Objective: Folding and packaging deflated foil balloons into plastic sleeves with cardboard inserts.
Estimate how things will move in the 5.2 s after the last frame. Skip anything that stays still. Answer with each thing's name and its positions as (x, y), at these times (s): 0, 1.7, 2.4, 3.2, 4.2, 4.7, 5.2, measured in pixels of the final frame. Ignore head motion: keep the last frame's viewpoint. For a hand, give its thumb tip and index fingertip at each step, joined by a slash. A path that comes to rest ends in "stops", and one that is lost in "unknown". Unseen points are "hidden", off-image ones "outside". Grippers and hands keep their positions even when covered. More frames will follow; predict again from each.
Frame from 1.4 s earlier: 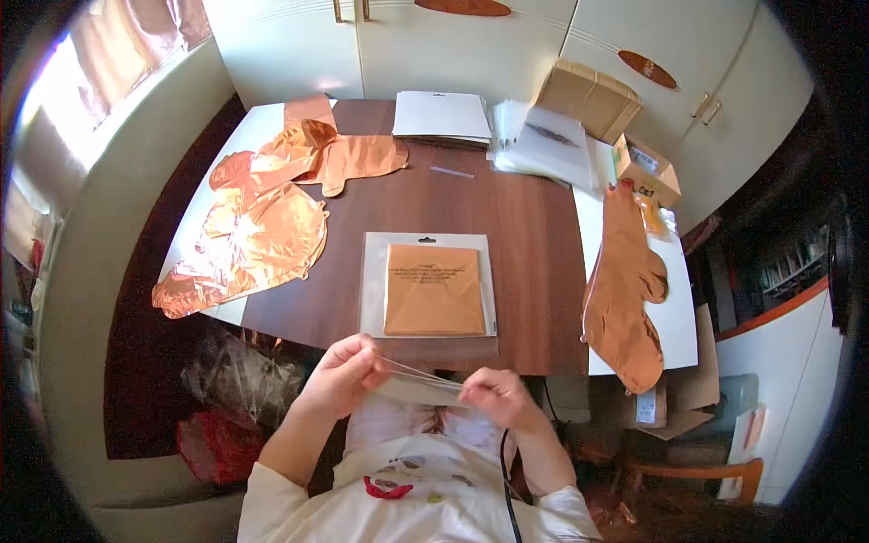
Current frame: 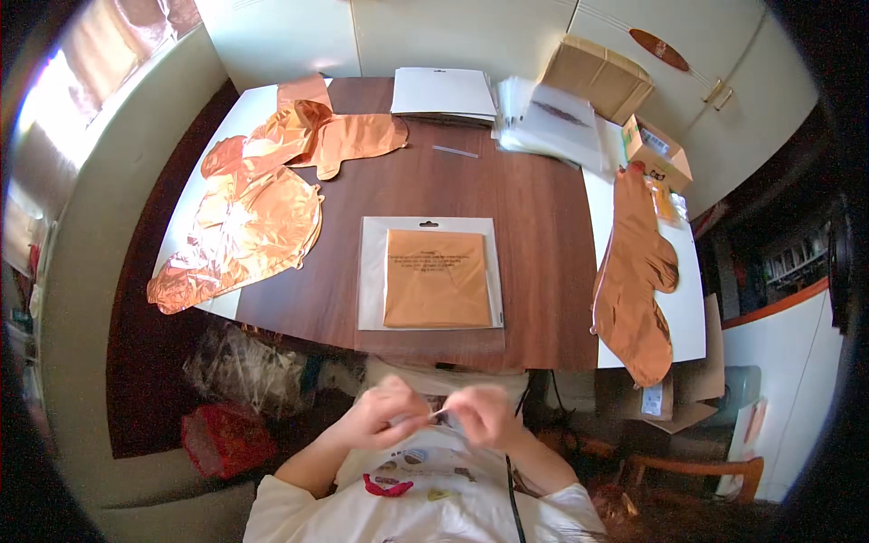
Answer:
white ribbon: (437, 413) (427, 384) (431, 375) (420, 375) (424, 402) (426, 384) (410, 352)
left hand: (413, 420)/(426, 415) (422, 408)/(429, 405) (421, 396)/(438, 368) (410, 391)/(422, 370) (423, 415)/(420, 398) (417, 389)/(415, 379) (399, 355)/(395, 349)
right hand: (442, 411)/(442, 405) (438, 416)/(434, 412) (436, 399)/(436, 392) (436, 382)/(440, 377) (439, 399)/(433, 392) (438, 380)/(436, 369) (470, 319)/(458, 300)

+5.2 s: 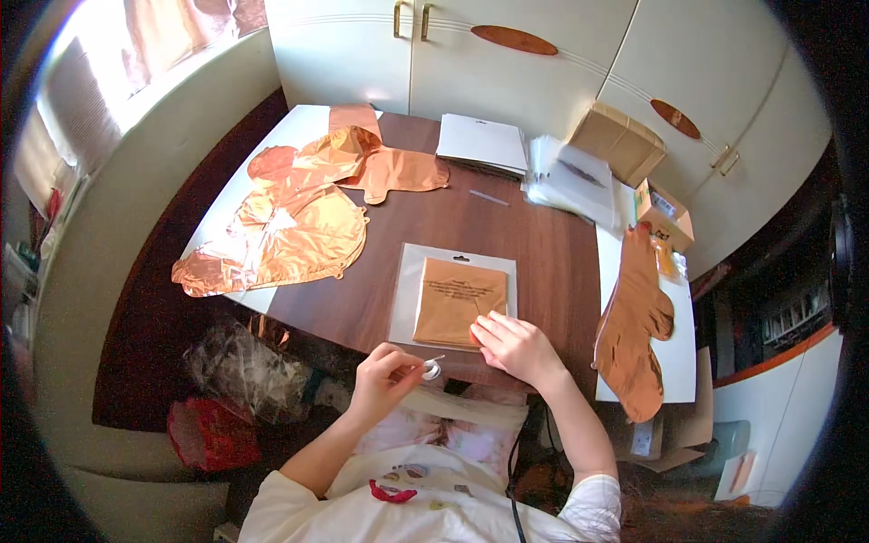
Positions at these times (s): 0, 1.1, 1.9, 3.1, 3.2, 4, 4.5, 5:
left hand: (420, 369)/(417, 363) (476, 376)/(456, 335) (434, 333)/(442, 307) (469, 333)/(466, 276) (468, 333)/(466, 276) (460, 311)/(465, 275) stops
right hand: (485, 345)/(477, 327) (485, 337)/(474, 323) (477, 353)/(477, 331) (524, 323)/(526, 315) (522, 324)/(524, 315) (511, 321)/(517, 309) (419, 372)/(423, 361) (418, 362)/(425, 357)

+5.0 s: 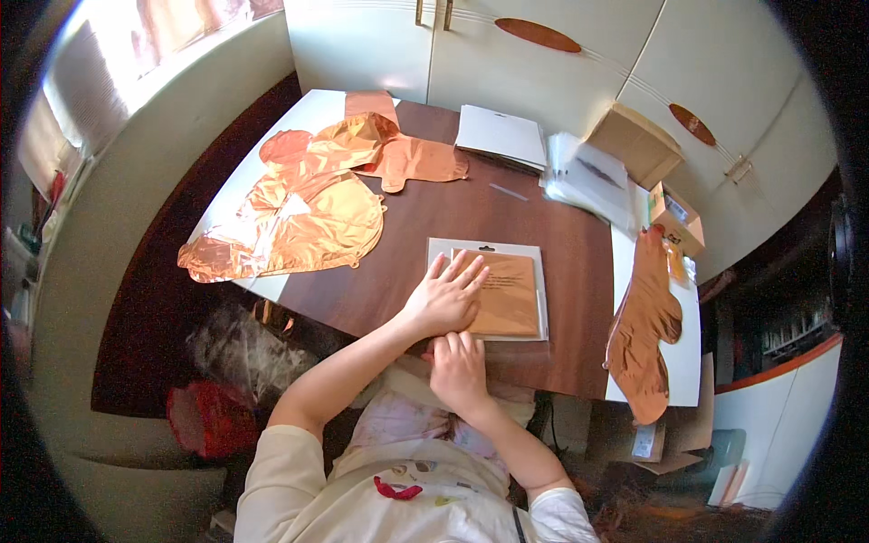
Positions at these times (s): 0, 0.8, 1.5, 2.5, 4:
plastic sleeve with folded balloon and card insert: (489, 292) (493, 295) (491, 300) (485, 318) (512, 309)
left hand: (474, 302)/(484, 267) (474, 300)/(485, 268) (460, 324)/(464, 285) (421, 347)/(418, 344) (417, 327)/(413, 301)
right hand: (432, 355)/(438, 350) (428, 360)/(435, 352) (551, 397)/(574, 358) (528, 365)/(538, 360) (549, 358)/(554, 360)

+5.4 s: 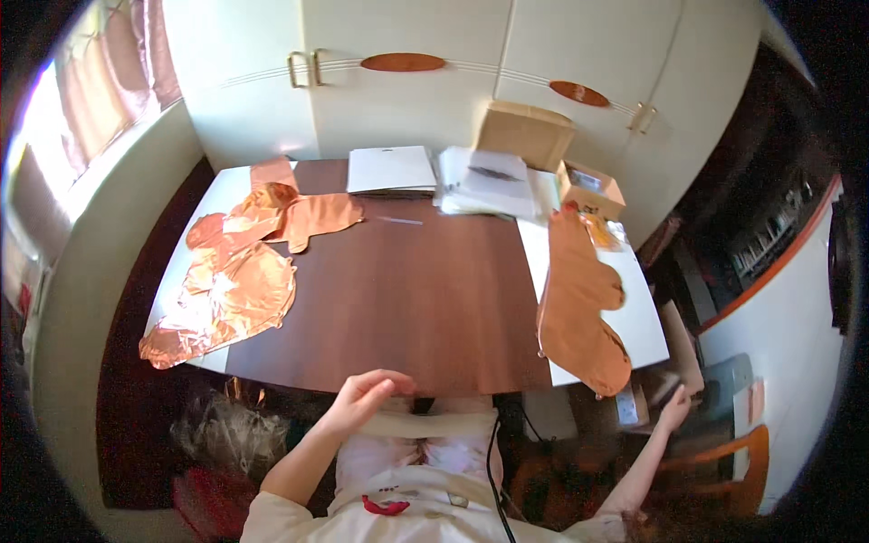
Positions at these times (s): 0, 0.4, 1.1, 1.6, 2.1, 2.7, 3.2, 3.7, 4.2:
copper letter A foil balloon: (234, 291) (234, 291) (248, 290) (332, 328) (354, 317) (379, 311) (398, 293) (399, 313) (396, 316)
left hand: (393, 383)/(409, 381) (444, 442)/(448, 415) (245, 429)/(243, 422) (236, 429)/(230, 423) (241, 433)/(233, 430) (332, 344)/(326, 305) (371, 322)/(365, 284) (370, 345)/(363, 305) (374, 346)/(368, 307)
right hand: (685, 385)/(684, 390) (473, 398)/(461, 429) (292, 320)/(288, 297) (411, 307)/(408, 290) (402, 322)/(399, 280) (424, 327)/(415, 295) (426, 302)/(421, 273) (406, 255)/(404, 241) (403, 233)/(410, 215)

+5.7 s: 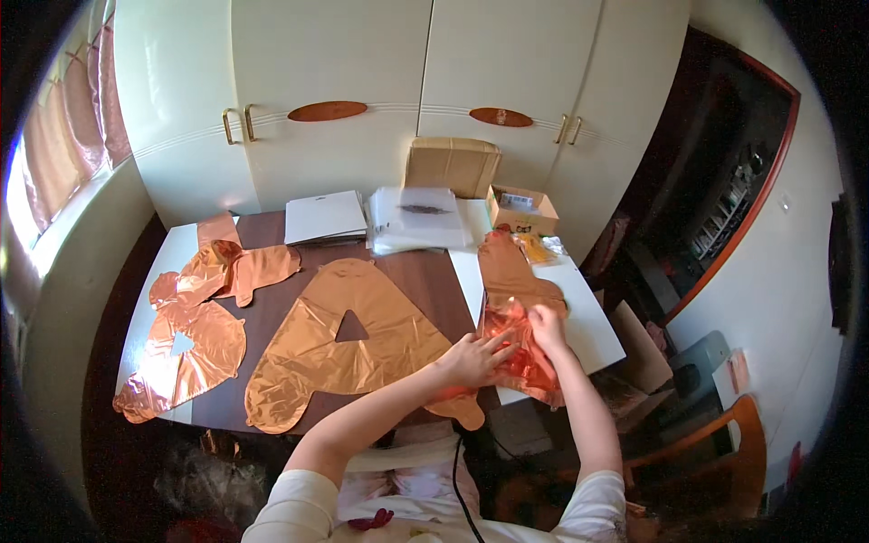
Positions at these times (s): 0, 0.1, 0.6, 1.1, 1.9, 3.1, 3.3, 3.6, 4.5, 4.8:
copper lobed foil balloon: (523, 326) (514, 322) (571, 245) (558, 202) (487, 248) (378, 341) (375, 342) (363, 347) (365, 332) (365, 332)
left hand: (494, 378)/(506, 343) (483, 378)/(494, 349) (494, 378)/(502, 351) (512, 323)/(523, 294) (421, 225)/(470, 242) (322, 305)/(320, 299) (331, 317)/(324, 298) (345, 361)/(337, 323) (255, 311)/(246, 287) (216, 302)/(209, 286)
right hand: (518, 305)/(519, 311) (541, 276)/(536, 285) (648, 173)/(638, 174) (606, 136)/(593, 138) (464, 284)/(459, 272) (351, 421)/(347, 380) (358, 410)/(353, 372) (411, 356)/(411, 330) (303, 317)/(296, 294) (243, 314)/(242, 292)

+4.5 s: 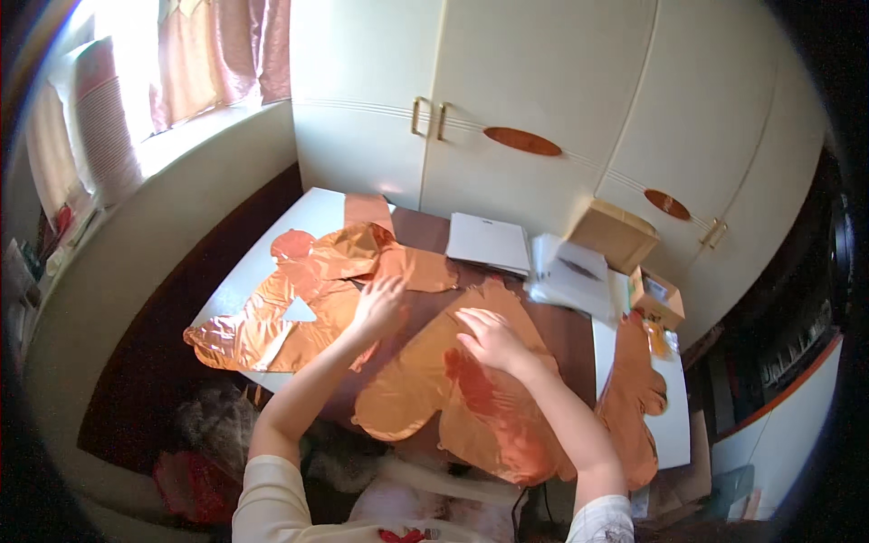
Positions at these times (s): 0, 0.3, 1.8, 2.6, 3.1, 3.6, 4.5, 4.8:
copper T-shaped foil balloon: (376, 257) (376, 257) (390, 272) (397, 264) (388, 258) (291, 197) (346, 235) (404, 249)
left hand: (404, 308)/(403, 281) (358, 280)/(357, 261) (378, 270)/(378, 267) (382, 267)/(378, 262) (374, 244)/(373, 242) (234, 125)/(227, 126) (314, 198)/(311, 195) (411, 207)/(406, 202)
right hand: (460, 337)/(460, 312) (389, 305)/(394, 284) (399, 278)/(405, 273) (402, 271)/(411, 264) (387, 299)/(389, 284) (389, 297)/(389, 281) (378, 288)/(438, 209) (497, 242)/(508, 225)

